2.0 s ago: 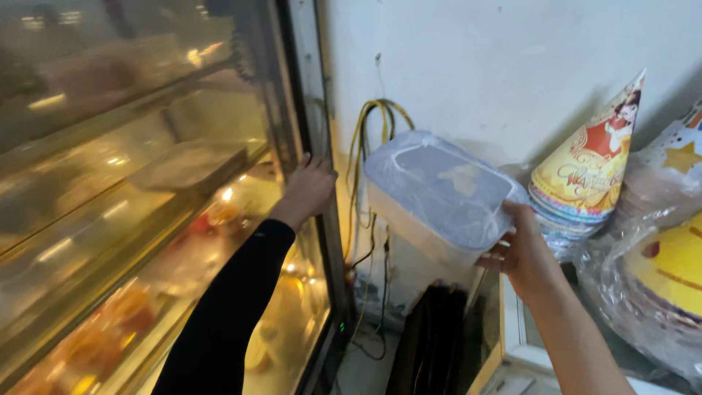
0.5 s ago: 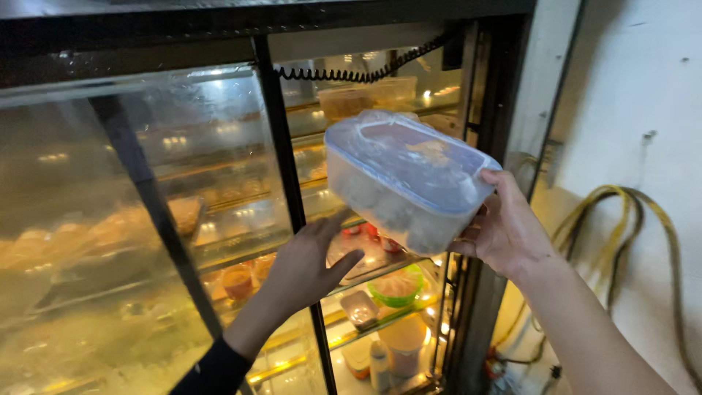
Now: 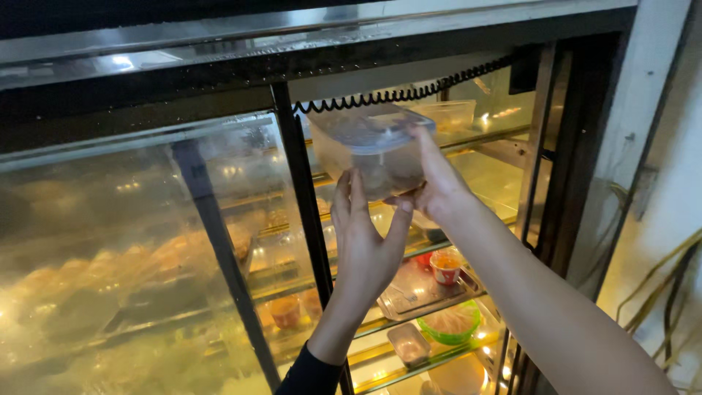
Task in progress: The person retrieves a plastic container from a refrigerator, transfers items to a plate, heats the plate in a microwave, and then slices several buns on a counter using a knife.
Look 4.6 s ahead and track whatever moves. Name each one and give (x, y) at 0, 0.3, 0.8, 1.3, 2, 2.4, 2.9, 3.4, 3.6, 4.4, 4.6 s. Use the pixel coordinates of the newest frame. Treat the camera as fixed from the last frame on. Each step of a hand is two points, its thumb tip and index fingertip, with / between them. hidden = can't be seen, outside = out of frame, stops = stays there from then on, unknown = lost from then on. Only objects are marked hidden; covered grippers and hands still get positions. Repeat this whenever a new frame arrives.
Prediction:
clear plastic container with lid: (371, 148) (327, 144) (316, 114) (316, 114) hidden hidden hidden hidden hidden hidden hidden
sliding glass refrigerator door: (250, 274) (250, 274) (243, 252) (333, 226) (451, 220) (485, 227) hidden hidden hidden hidden hidden
left hand: (407, 205)/(355, 167) (351, 218)/(323, 186) (282, 229)/(259, 185) (472, 209)/(474, 159) (648, 216)/(663, 160) (684, 230)/(692, 181) outside unknown
right hand: (410, 126)/(397, 139) (341, 129)/(357, 141) (350, 149)/(379, 136) (541, 238)/(525, 234) (656, 316)/(641, 304) outside/(697, 339) outside unknown

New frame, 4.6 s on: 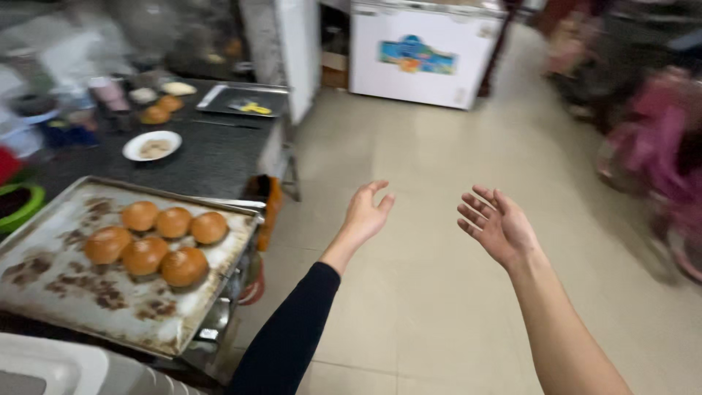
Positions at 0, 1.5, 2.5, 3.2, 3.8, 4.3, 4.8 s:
white plate of meat patties: (152, 146) (154, 145) (271, 335) hidden hidden hidden hidden
left hand: (391, 192)/(384, 178) (154, 168)/(138, 177) (337, 341)/(313, 369) outside unknown
right hand: (497, 189)/(474, 187) (176, 154)/(168, 154) (245, 290)/(228, 322) unknown

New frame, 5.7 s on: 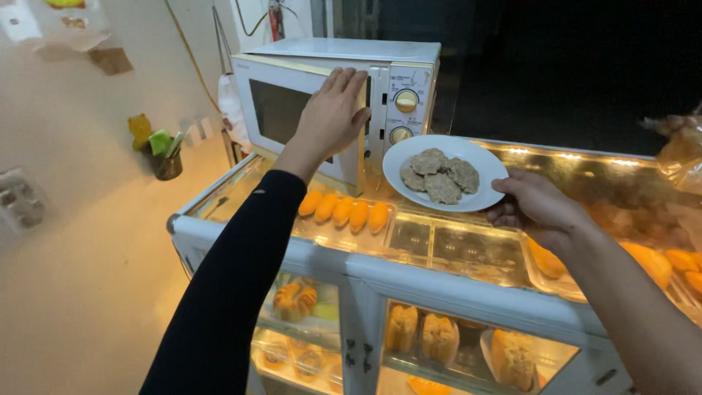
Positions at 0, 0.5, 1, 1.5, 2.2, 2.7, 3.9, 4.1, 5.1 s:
white plate of meat patties: (444, 172) (380, 125) (369, 105) (391, 118) (331, 79) (331, 79) hidden hidden hidden
white microwave door: (296, 118) (277, 121) (238, 108) (238, 108) (238, 108) (285, 97) (335, 95) stops
cream microwave power knob: (406, 101) (406, 101) (406, 101) (406, 101) (406, 101) (406, 101) (429, 91) stops
cream microwave timer knob: (400, 135) (400, 135) (400, 135) (400, 135) (400, 135) (400, 135) (400, 135) (374, 89) (403, 107)
left hand: (368, 106)/(361, 68) (281, 84)/(265, 88) (357, 175)/(358, 162) (357, 189)/(361, 182) (328, 150)/(323, 126) (298, 100)/(258, 59) (415, 128)/(412, 62) stops
right hand: (496, 178)/(487, 185) (442, 157)/(432, 160) (407, 133)/(402, 132) (420, 146)/(417, 141) (391, 125)/(389, 131) (405, 149)/(401, 157) (437, 104)/(449, 114) (433, 116)/(446, 134) (427, 135)/(437, 156)

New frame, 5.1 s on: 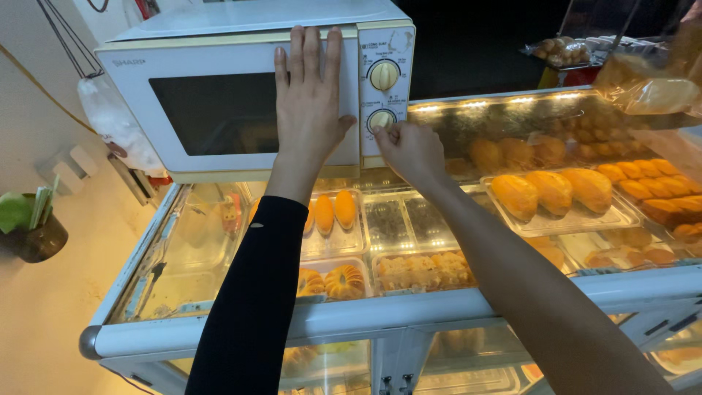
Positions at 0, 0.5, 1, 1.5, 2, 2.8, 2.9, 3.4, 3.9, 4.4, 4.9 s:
white microwave door: (230, 110) (230, 110) (230, 110) (230, 110) (230, 110) (225, 111) (224, 109) (227, 104) (215, 127) hidden hidden
left hand: (353, 118)/(333, 30) (355, 115)/(332, 28) (353, 114)/(331, 26) (352, 117)/(332, 28) (351, 113)/(333, 24) (352, 109)/(328, 22) (351, 109)/(327, 22) (358, 107)/(333, 20) (478, 116)/(480, 90) unknown
right hand: (373, 130)/(391, 152) (376, 121)/(389, 136) (374, 120)/(385, 136) (373, 126)/(388, 131) (375, 126)/(389, 130) (379, 142)/(394, 108) (383, 139)/(396, 106) (408, 139)/(414, 102) (455, 212)/(442, 219) outside unknown

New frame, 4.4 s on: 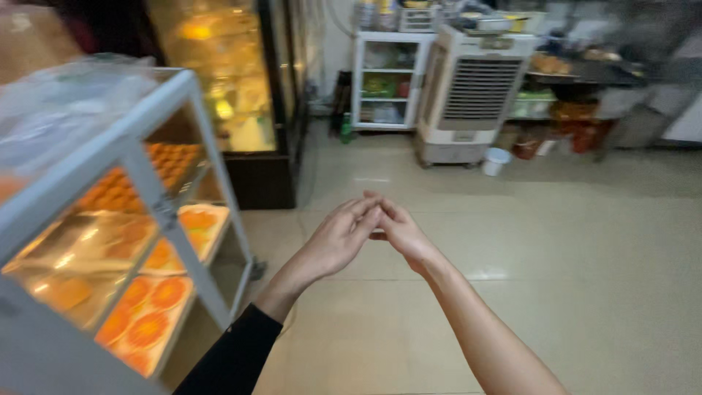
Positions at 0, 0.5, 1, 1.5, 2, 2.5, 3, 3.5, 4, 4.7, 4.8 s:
long black-handled bread knife: hidden hidden hidden hidden (658, 12) (658, 12) (658, 12) (641, 25) outside (571, 14) (572, 15)
left hand: (377, 213)/(380, 201) (491, 206)/(489, 204) (666, 120)/(648, 131) (652, 72)/(640, 78) outside/(700, 28) (669, 9)/(662, 2) (640, 9)/(633, 8) (629, 19)/(619, 21) (612, 4)/(604, 11) (580, 29)/(578, 35) (580, 30)/(578, 36)
right hand: (373, 209)/(364, 198) outside outside outside outside outside (668, 20)/(664, 26) (642, 40)/(647, 39) (617, 6)/(608, 10) (578, 28)/(565, 20) (582, 25)/(571, 16)

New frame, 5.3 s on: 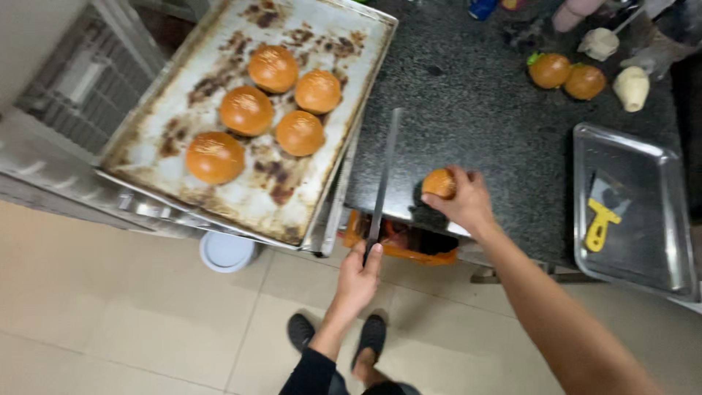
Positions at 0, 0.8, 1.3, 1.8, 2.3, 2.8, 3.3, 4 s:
long black-handled bread knife: (383, 192) (422, 202) (424, 213) (429, 221) (433, 219) (441, 228) (446, 237) (419, 242)
left hand: (378, 243)/(380, 247) (430, 231)/(436, 243) (434, 236)/(441, 248) (439, 242)/(445, 256) (443, 246)/(450, 264) (450, 254)/(456, 270) (454, 257)/(458, 275) (419, 272)/(424, 283)
right hand: (423, 200)/(446, 167) (436, 196)/(443, 161) (434, 195)/(441, 161) (431, 191)/(441, 162) stops

